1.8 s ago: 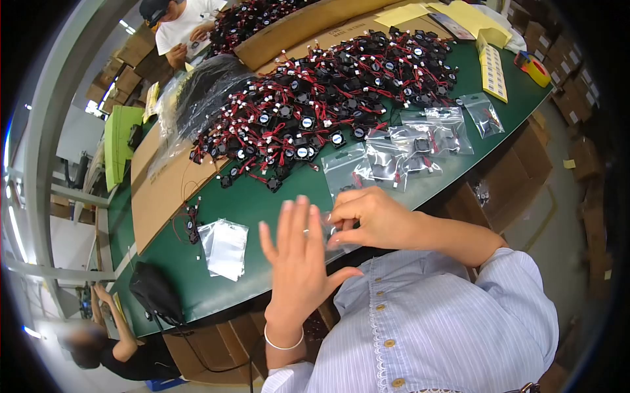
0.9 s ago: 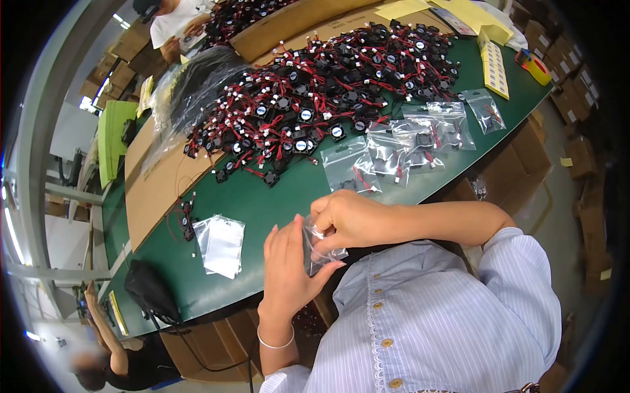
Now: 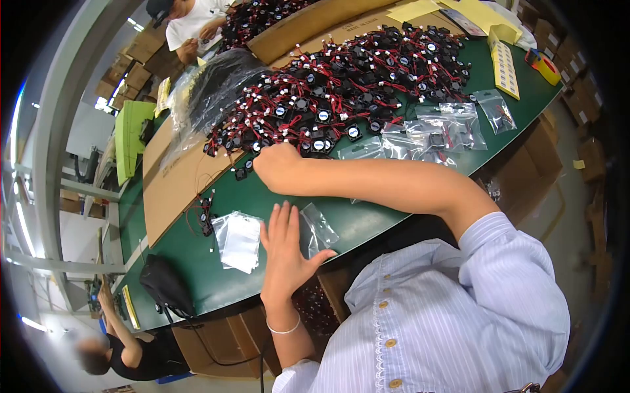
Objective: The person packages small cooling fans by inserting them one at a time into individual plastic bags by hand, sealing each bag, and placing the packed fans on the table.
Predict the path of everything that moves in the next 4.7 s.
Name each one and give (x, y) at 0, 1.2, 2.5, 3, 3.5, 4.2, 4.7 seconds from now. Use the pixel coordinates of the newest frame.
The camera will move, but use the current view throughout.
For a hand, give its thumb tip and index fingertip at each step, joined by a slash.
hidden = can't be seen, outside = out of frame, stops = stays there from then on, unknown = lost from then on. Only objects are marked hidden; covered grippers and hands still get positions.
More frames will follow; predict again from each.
clear zip bag: (313, 231) (308, 231) (308, 231) (314, 231) (330, 240) (335, 243) (337, 248)
small black fan with red wire: hidden (350, 228) (355, 235) (366, 223) (363, 234) (351, 235) (351, 243)
left hand: (327, 251)/(296, 211) (354, 234)/(343, 230) (348, 234)/(346, 227) (333, 259)/(286, 207) (347, 263)/(318, 214) (353, 263)/(327, 215) (354, 266)/(330, 217)
right hand: (268, 179)/(272, 172) (347, 210)/(336, 210) (370, 244)/(361, 223) (378, 232)/(371, 212) (375, 239)/(369, 225) (366, 237)/(355, 226) (365, 248)/(349, 235)

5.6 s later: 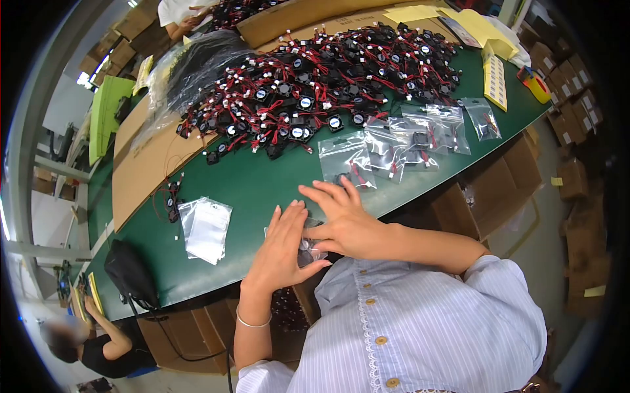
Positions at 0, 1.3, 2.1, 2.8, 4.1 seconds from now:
clear zip bag: (307, 244) (291, 237) (323, 230) (340, 262) (329, 285)
small black fan with red wire: (306, 245) (282, 250) (309, 242) hidden (320, 307)
left hand: (326, 264)/(303, 211) (289, 270)/(262, 202) (307, 239)/(317, 226) (330, 260)/(328, 255) (329, 256)/(340, 256)
right hand: (318, 249)/(306, 233) (313, 257)/(288, 242) (339, 260)/(326, 248) (346, 264)/(347, 252) (352, 279)/(335, 264)

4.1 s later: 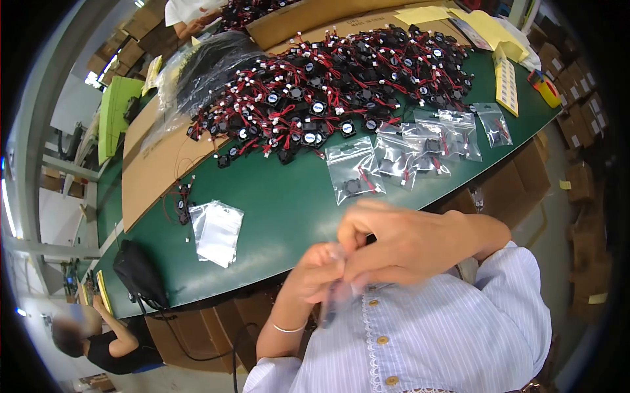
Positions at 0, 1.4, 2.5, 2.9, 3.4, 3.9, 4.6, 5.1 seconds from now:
clear zip bag: (340, 293) (359, 163) stops
small black fan with red wire: (330, 313) (352, 190) stops
clear zip bag: hidden (307, 254) (333, 261) (330, 242) (340, 239) (327, 243) (290, 220) (286, 216)
left hand: (340, 265)/(351, 264) (328, 263)/(319, 268) (336, 267)/(334, 276) (346, 259)/(332, 262) (353, 258)/(323, 211) (344, 258)/(319, 208) (308, 237)/(281, 198) (306, 236)/(266, 189)
right hand: (363, 289)/(347, 275) (335, 275)/(354, 266) (354, 257)/(364, 256) (352, 250)/(341, 237) (344, 252)/(339, 243) (332, 248)/(327, 239) (310, 151)/(313, 147) (286, 121)/(289, 118)

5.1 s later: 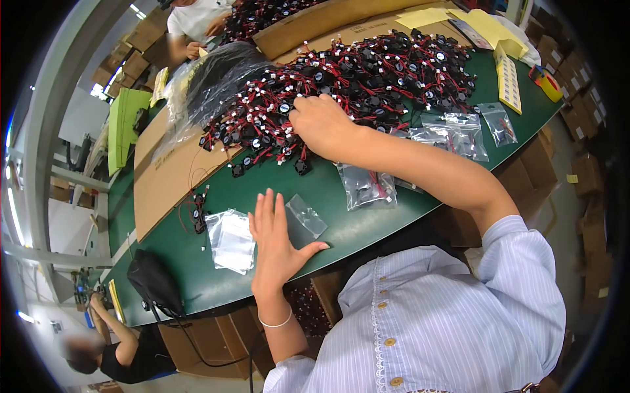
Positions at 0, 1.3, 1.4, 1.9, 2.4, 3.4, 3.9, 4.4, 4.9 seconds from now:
clear zip bag: (302, 222) (303, 228) (303, 228) (303, 228) (303, 228) (328, 237) (342, 241) (345, 243) (348, 247)
small black fan with red wire: hidden (350, 236) (348, 236) (356, 231) (357, 230) (367, 233) (348, 241) (350, 244) (338, 250)
left hand: (322, 242)/(282, 197) (342, 244)/(353, 236) (340, 245)/(353, 238) (348, 239)/(362, 234) (345, 237)/(361, 233) (346, 260)/(315, 212) (357, 261)/(336, 213) (359, 268)/(340, 214) (360, 270)/(342, 219)
right hand: (299, 129)/(301, 127) (360, 214)/(348, 207) (365, 219)/(355, 212) (380, 225)/(364, 210) (375, 243)/(362, 220) (379, 242)/(369, 222) (362, 251)/(351, 234) (364, 250)/(349, 235) (358, 241)/(346, 240)

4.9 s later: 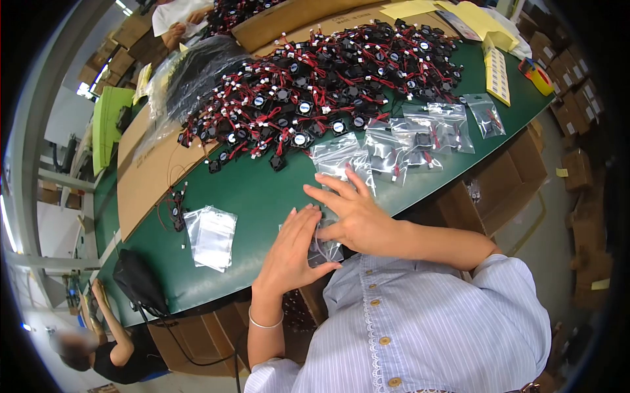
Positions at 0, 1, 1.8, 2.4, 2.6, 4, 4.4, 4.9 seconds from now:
clear zip bag: (323, 244) (323, 243) (329, 229) (353, 261) (355, 269) (323, 273) (295, 193) (276, 189)
small black fan with red wire: (315, 247) hidden (328, 253) (358, 273) (359, 279) (322, 291) (293, 209) (291, 206)
left hand: (338, 267)/(318, 215) (334, 260)/(318, 210) (300, 233)/(311, 231) (333, 250)/(336, 246) (334, 255)/(333, 255) (293, 250)/(303, 253) (224, 231)/(209, 223) (219, 235)/(201, 233)
right hand: (336, 237)/(323, 236) (324, 268)/(311, 229) (342, 235)/(334, 213) (349, 255)/(352, 245) (352, 261)/(359, 254) (316, 248)/(285, 238) (294, 194)/(300, 182) (286, 211)/(288, 196)

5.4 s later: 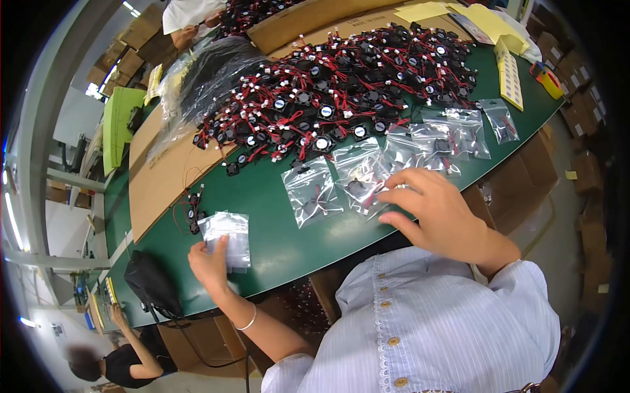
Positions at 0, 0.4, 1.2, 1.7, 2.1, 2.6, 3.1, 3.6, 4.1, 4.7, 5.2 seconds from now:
clear zip bag: (223, 234) (202, 236) (320, 258) (341, 262) (346, 256) (351, 242) (360, 267) (349, 258) (361, 261) (279, 245) (278, 235)
left hand: (222, 240)/(204, 245) (198, 237)/(191, 247) (341, 268)/(335, 275) (354, 266)/(353, 276) (351, 264)/(348, 278) (345, 271)/(307, 255) (335, 272)/(319, 246) (361, 274)/(313, 239) (373, 286)/(357, 235) (302, 256)/(260, 228) (308, 252)/(256, 218)
right hand: (389, 218)/(387, 200) (391, 242)/(388, 226) (351, 276)/(361, 269) (366, 267)/(378, 269) (373, 261)/(372, 250) (381, 258)/(376, 250) (395, 271)/(379, 268) (386, 266)/(374, 266) (372, 278)/(366, 272) (255, 155)/(251, 151) (313, 149)/(303, 142)

